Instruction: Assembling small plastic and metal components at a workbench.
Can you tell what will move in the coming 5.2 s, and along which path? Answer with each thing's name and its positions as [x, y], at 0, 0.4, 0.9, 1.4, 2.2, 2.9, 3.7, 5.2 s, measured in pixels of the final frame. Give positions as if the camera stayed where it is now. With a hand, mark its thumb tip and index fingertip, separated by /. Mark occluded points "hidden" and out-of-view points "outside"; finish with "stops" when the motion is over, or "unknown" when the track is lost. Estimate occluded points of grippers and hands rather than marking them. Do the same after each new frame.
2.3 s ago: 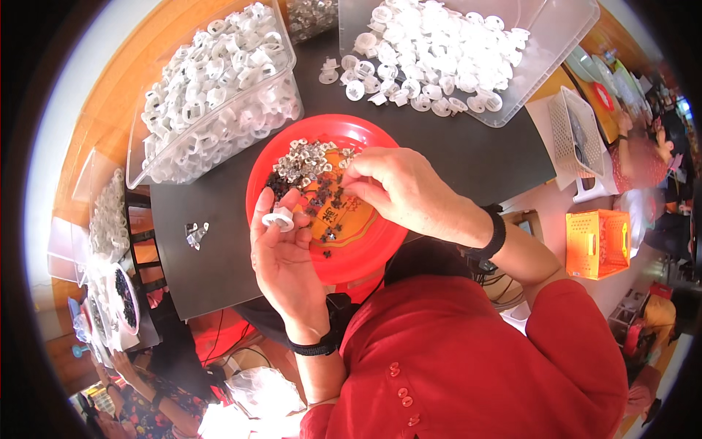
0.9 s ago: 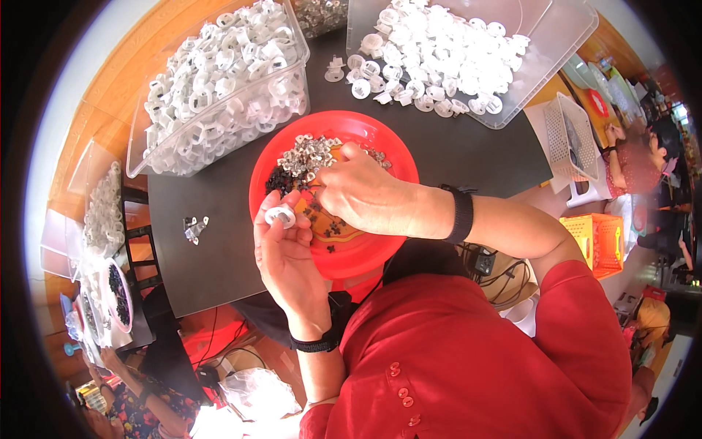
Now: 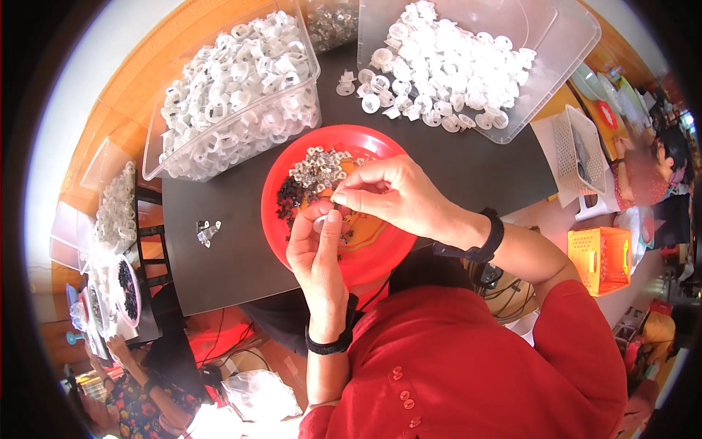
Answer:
white round plastic cap: [321, 223] [327, 225] [335, 218] [340, 219] [328, 201] [316, 181] hidden hidden
small black plastic insert: [335, 204] [337, 208] [341, 213] [342, 216] hidden hidden hidden hidden
left hand: [330, 213]/[334, 208] [329, 219]/[336, 219] [316, 212]/[333, 195] [324, 215]/[334, 194] [318, 225]/[329, 209] [312, 219]/[337, 201] [311, 221]/[328, 207] [298, 225]/[299, 202]
right hand: [344, 199]/[340, 198] [352, 218]/[353, 212] [354, 215]/[360, 208] [356, 217]/[360, 208] [347, 231]/[343, 221] [316, 175]/[324, 171] [347, 59]/[344, 61] [366, 181]/[364, 170]

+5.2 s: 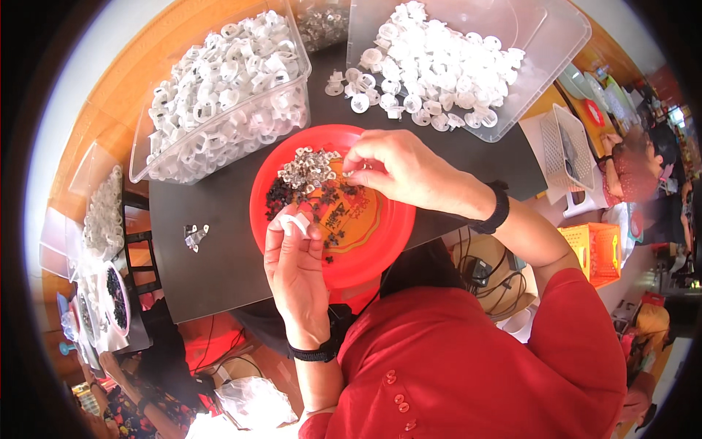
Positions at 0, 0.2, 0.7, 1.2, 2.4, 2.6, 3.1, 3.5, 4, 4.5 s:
white round plastic cap: [296, 224] [289, 228] [304, 237] [331, 235] [327, 235] [326, 235] [322, 241] [327, 237] [330, 239] [325, 244]
small silver metal clip: hidden hidden hidden [332, 196] hidden hidden [335, 213] [343, 214] [346, 214] [350, 224]
left hand: [288, 227]/[288, 204] [278, 229]/[284, 215] [291, 224]/[299, 213] [324, 213]/[334, 201] [329, 222]/[330, 211] [333, 222]/[329, 215] [339, 220]/[332, 217] [346, 220]/[336, 216] [346, 226]/[341, 219] [344, 232]/[339, 230]
right hand: [356, 182]/[354, 170] [367, 174]/[364, 168] [352, 169]/[354, 169] [350, 194]/[341, 185] [354, 213]/[351, 208] [354, 216]/[348, 210] [353, 214]/[346, 207] [354, 206]/[347, 208] [359, 209]/[349, 209] [365, 225]/[361, 214]

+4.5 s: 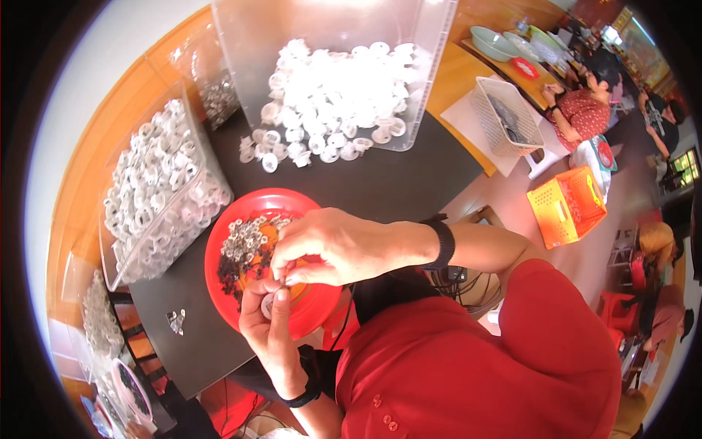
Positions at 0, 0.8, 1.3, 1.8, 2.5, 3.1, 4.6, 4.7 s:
white round plastic cap: [270, 305] [282, 286] [274, 285] [273, 283] [274, 292] [294, 324] [262, 314] [261, 313]
small silver metal clip: [283, 283] [277, 271] hidden hidden [276, 290] [296, 323] hidden hidden
left hand: [283, 290]/[279, 289] [257, 286]/[270, 254] [255, 291]/[260, 275] [255, 291]/[262, 278] [276, 298]/[262, 268] [292, 331]/[278, 298] [254, 318]/[255, 299] [254, 315]/[255, 297]
right hand: [293, 281]/[286, 274] [293, 266]/[293, 258] [293, 279]/[287, 277] [299, 280]/[281, 280] [285, 285]/[277, 280] [307, 315]/[302, 311] [293, 235]/[292, 232] [289, 238]/[288, 234]

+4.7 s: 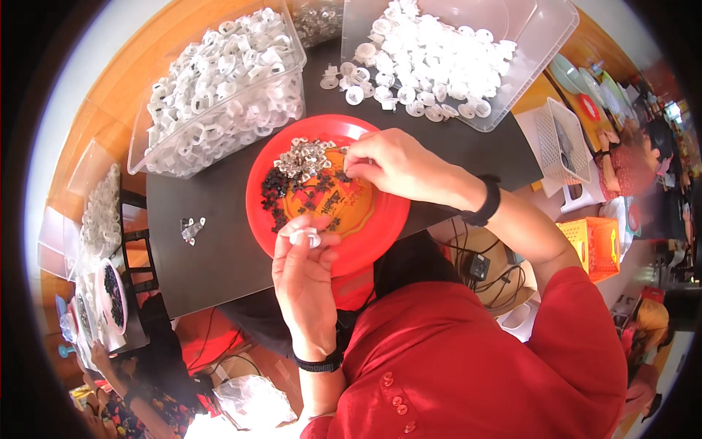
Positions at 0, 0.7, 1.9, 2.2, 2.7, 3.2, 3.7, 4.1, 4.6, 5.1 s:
white round plastic cap: [306, 237] [322, 219] [297, 227] [313, 217] [340, 201] [327, 211] [322, 206] [324, 209] hidden hidden
left hand: [298, 236]/[304, 218] [317, 209]/[329, 204] [303, 230]/[310, 211] [333, 203]/[330, 218] [317, 204]/[331, 177] [307, 214]/[321, 185] [319, 217]/[316, 187] [324, 216]/[321, 188] [188, 395]/[358, 298] outside/[575, 424]
right hand: [356, 172]/[355, 168] [353, 197]/[337, 195] [324, 222]/[332, 205] [341, 207]/[349, 193] [372, 190]/[378, 178] [342, 210]/[347, 198] [337, 217]/[338, 201] [339, 216]/[345, 207] [131, 89]/[138, 93] [371, 72]/[372, 74]

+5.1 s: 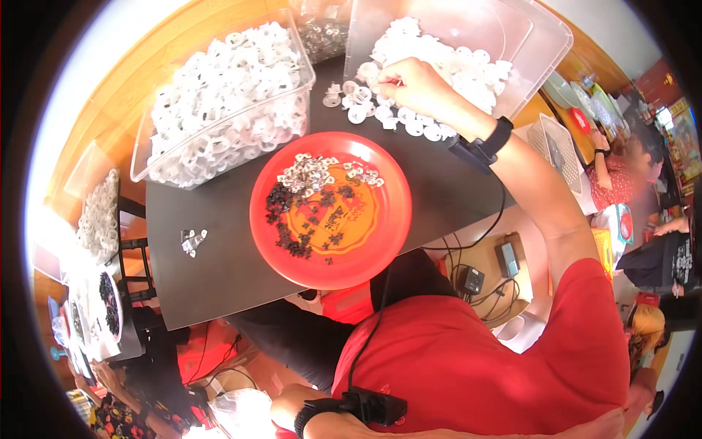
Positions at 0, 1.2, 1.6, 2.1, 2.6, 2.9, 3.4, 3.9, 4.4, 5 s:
white round plastic cap: hidden [322, 225] [329, 232] [345, 231] [325, 238] [330, 233] [330, 223] [336, 218] stops
small silver metal clip: hidden hidden hidden [352, 208] [341, 213] stops
left hand: outside/[580, 410] [309, 230]/[311, 206] [315, 233]/[319, 215] [335, 221]/[341, 215] [338, 226]/[334, 220] [336, 225]/[336, 220] [311, 226]/[317, 205] [323, 223]/[326, 198] [323, 221]/[329, 196] [335, 222]/[334, 194]
right hand: [374, 91]/[374, 93] [358, 173]/[363, 171] [381, 193]/[377, 186] [365, 207]/[366, 201] [355, 216]/[356, 207] [350, 218]/[354, 208] [353, 213]/[356, 207] [351, 221]/[351, 217] [360, 221]/[349, 209] [354, 209]/[354, 208]

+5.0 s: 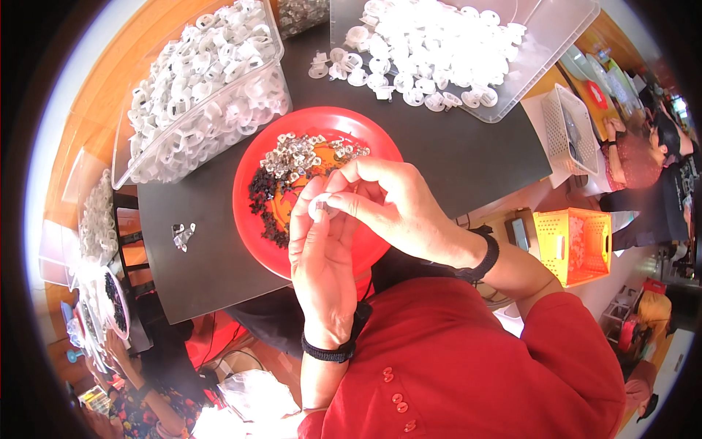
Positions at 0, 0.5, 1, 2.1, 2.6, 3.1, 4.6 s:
white round plastic cap: [322, 207] [257, 229] [255, 243] [277, 240] [305, 235] hidden [308, 207]
small silver metal clip: [320, 205] [286, 226] [258, 244] hidden hidden hidden hidden
left hand: [319, 213]/[318, 180] [250, 236]/[247, 202] [247, 250]/[241, 218] [291, 231]/[289, 223] [321, 227]/[313, 210] [293, 218]/[301, 210] [310, 217]/[302, 187]
right hand: [339, 197]/[340, 195] [327, 194]/[328, 185] [339, 216]/[338, 212] [353, 242]/[356, 235] [326, 218]/[336, 217] [332, 215]/[330, 203] [326, 213]/[328, 201]

